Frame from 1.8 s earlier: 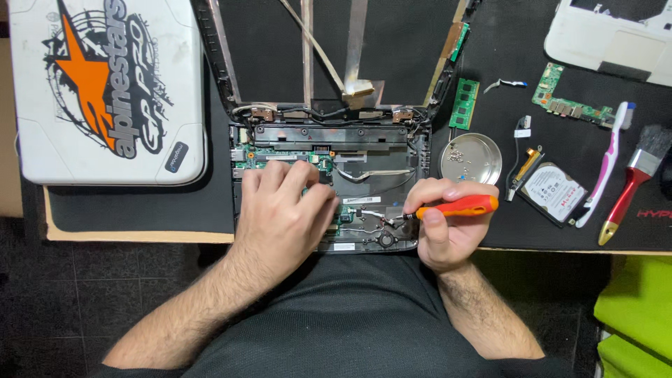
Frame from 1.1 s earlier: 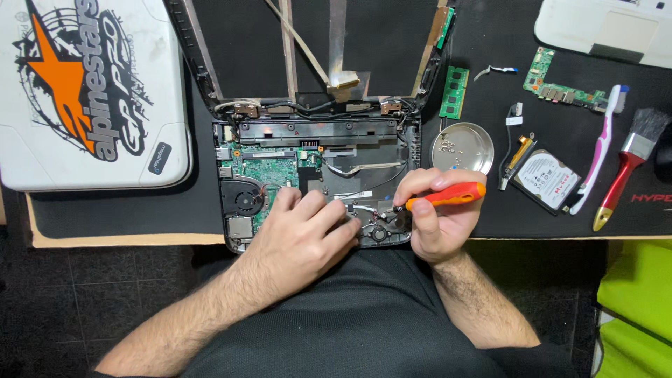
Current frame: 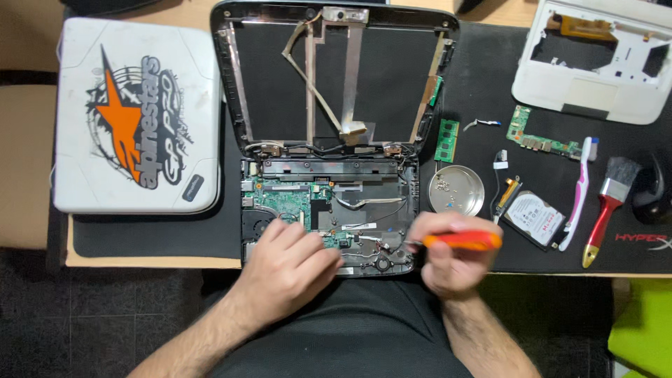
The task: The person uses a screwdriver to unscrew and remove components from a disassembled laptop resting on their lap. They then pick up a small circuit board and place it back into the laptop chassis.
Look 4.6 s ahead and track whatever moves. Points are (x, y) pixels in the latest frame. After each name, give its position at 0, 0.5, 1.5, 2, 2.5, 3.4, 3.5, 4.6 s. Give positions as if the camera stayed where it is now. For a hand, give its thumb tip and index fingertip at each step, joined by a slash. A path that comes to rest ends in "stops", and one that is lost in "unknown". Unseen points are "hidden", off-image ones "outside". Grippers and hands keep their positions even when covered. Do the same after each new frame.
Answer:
orange-handled screwdriver: (458, 240) (435, 240) (428, 215) stops
L-shaped green circuit board: (539, 142) (539, 142) (540, 140) (486, 178) (419, 226) (433, 214) (429, 217) (445, 199)
left hand: (343, 258)/(329, 258) (349, 278)/(321, 275) (420, 282)/(406, 277) (384, 255)/(371, 247) (378, 239)/(380, 232) (383, 243)/(403, 228) (377, 248)/(389, 232) (398, 247)/(396, 253)
right hand: (439, 245)/(457, 230) (429, 264)/(439, 228) (541, 159)/(553, 134) (498, 212)/(501, 213) (420, 228)/(431, 213) (436, 214)/(451, 190) (429, 219)/(439, 189) (446, 201)/(478, 154)

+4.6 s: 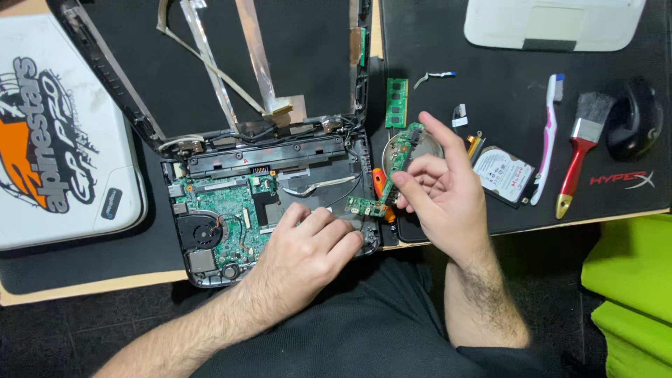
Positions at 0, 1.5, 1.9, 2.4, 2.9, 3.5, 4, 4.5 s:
L-shaped green circuit board: (393, 174) (352, 190) (355, 191) (358, 194) (361, 190) stops
left hand: (349, 234)/(348, 241) (333, 256)/(352, 247) (314, 233)/(325, 209) (327, 236)/(333, 215) (334, 235)/(346, 213) (339, 230)/(356, 206) (341, 229)/(356, 206) (345, 232)/(360, 206)
right hand: (395, 176)/(425, 116) (360, 230)/(355, 220) (340, 252)/(334, 226) (343, 247)/(337, 247) (343, 244)/(340, 249) (342, 254)/(343, 250) (364, 252)/(377, 243) (365, 252)/(377, 242)

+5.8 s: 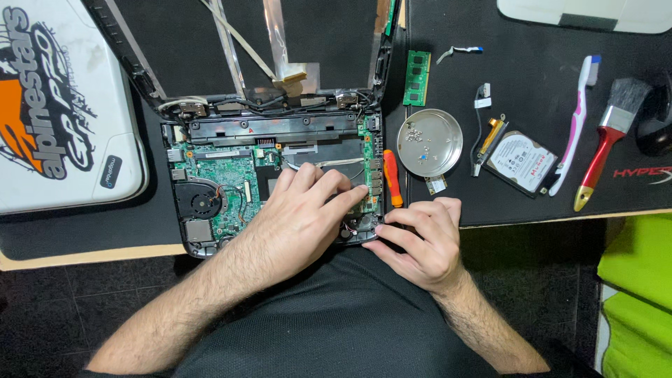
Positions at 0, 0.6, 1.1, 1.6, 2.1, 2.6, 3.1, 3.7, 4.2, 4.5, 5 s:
left hand: (339, 213)/(362, 190) (344, 211)/(365, 174) (357, 209)/(367, 171) (329, 202)/(358, 164) (325, 211)/(329, 191) (330, 203)/(321, 205) (321, 202)/(315, 203) (327, 212)/(333, 179) (327, 213)/(333, 174) (329, 210)/(338, 178) (332, 213)/(340, 182)
right hand: (363, 240)/(378, 229) (361, 240)/(378, 228) (361, 241)/(375, 230) (359, 243)/(374, 229) (362, 221)/(351, 209) (356, 220)/(352, 209) (356, 220)/(353, 210) (356, 220)/(353, 206) (389, 209)/(395, 213) (394, 203)/(399, 198) (386, 211)/(384, 201)

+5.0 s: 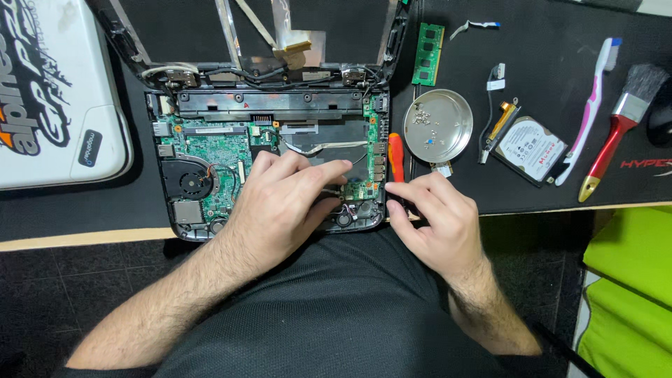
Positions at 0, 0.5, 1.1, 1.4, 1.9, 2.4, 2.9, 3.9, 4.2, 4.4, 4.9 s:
orange-handled screwdriver: (397, 166) (398, 166) (402, 173) (422, 182) (410, 210) (392, 226) (381, 231) (379, 239) (380, 240) (381, 241) (380, 234)
left hand: (334, 198)/(345, 165) (337, 195)/(343, 160) (333, 217)/(326, 209) (334, 217)/(328, 203) (340, 210)/(341, 197) (335, 217)/(337, 211) (331, 216)/(334, 212) (330, 209)/(333, 196) stops
right hand: (392, 197)/(390, 187) (401, 189)/(404, 185) (401, 193)/(417, 175) (425, 204)/(427, 190) (380, 209)/(402, 199) (366, 223)/(382, 214) (356, 222)/(373, 219) (356, 229)/(371, 226) (357, 229)/(369, 227) (356, 229)/(371, 227) (356, 222)/(372, 221)

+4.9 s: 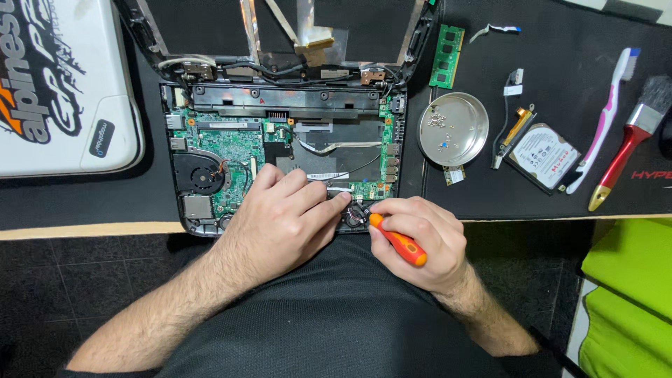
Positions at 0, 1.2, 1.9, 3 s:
orange-handled screwdriver: (395, 237) (393, 236) (394, 240) (386, 216)
right hand: (367, 224)/(386, 223) (366, 223)/(383, 222) (367, 228)/(386, 227) (359, 214)/(380, 197)

